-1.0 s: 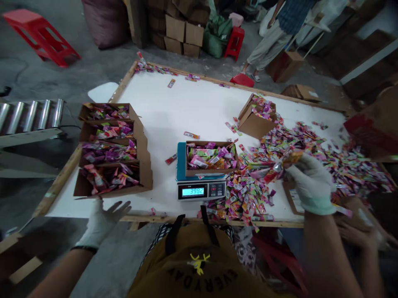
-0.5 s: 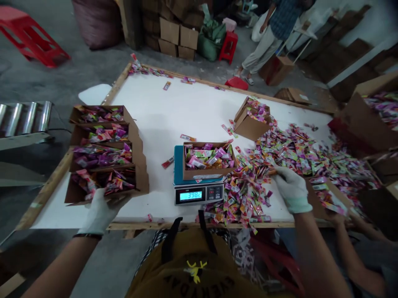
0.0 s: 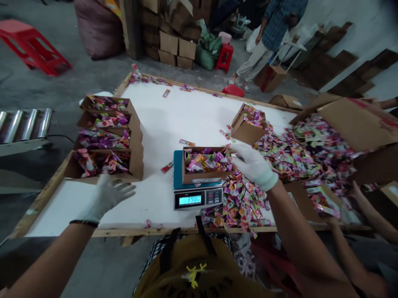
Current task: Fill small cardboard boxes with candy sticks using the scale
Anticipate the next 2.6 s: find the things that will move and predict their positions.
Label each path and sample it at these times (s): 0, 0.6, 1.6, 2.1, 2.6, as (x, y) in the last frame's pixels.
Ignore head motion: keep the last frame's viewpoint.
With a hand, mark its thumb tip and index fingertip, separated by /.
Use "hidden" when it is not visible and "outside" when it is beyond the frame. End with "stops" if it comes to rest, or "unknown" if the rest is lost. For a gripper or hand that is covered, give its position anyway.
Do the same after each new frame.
small cardboard box of candy sticks: (207, 163) (207, 164) (129, 165) stops
small cardboard box of candy sticks: (314, 203) (314, 203) (314, 203) (272, 178) (239, 158)
left hand: (112, 173)/(124, 180) (193, 160)/(188, 161) unknown
right hand: (229, 157)/(225, 149) (235, 164)/(231, 163) unknown

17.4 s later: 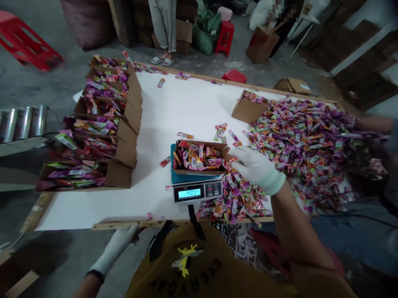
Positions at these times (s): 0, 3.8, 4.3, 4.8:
small cardboard box of candy sticks: (250, 108) (247, 103) (244, 121) (203, 156)
right hand: (231, 161)/(226, 157) (248, 109)/(250, 106) (247, 136)/(244, 136) (208, 177)/(200, 168)

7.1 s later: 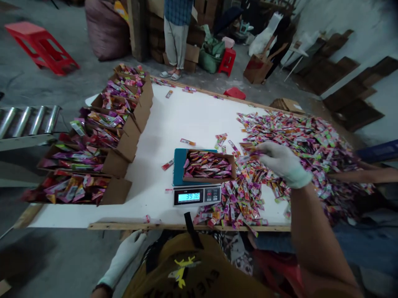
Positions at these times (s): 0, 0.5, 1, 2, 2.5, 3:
right hand: (259, 156)/(254, 152) (229, 161)/(223, 158) (234, 158)/(231, 161) (231, 166)/(230, 169) (277, 157)/(277, 151) (221, 151)/(219, 149)

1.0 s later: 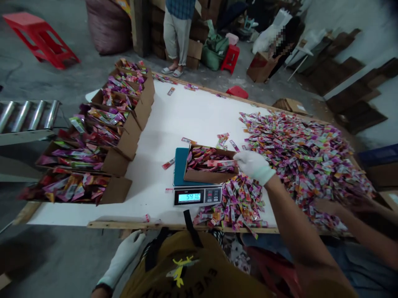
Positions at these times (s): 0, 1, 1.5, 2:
right hand: (237, 160)/(234, 163) (233, 168)/(233, 171) (282, 160)/(282, 154) (224, 153)/(221, 151)

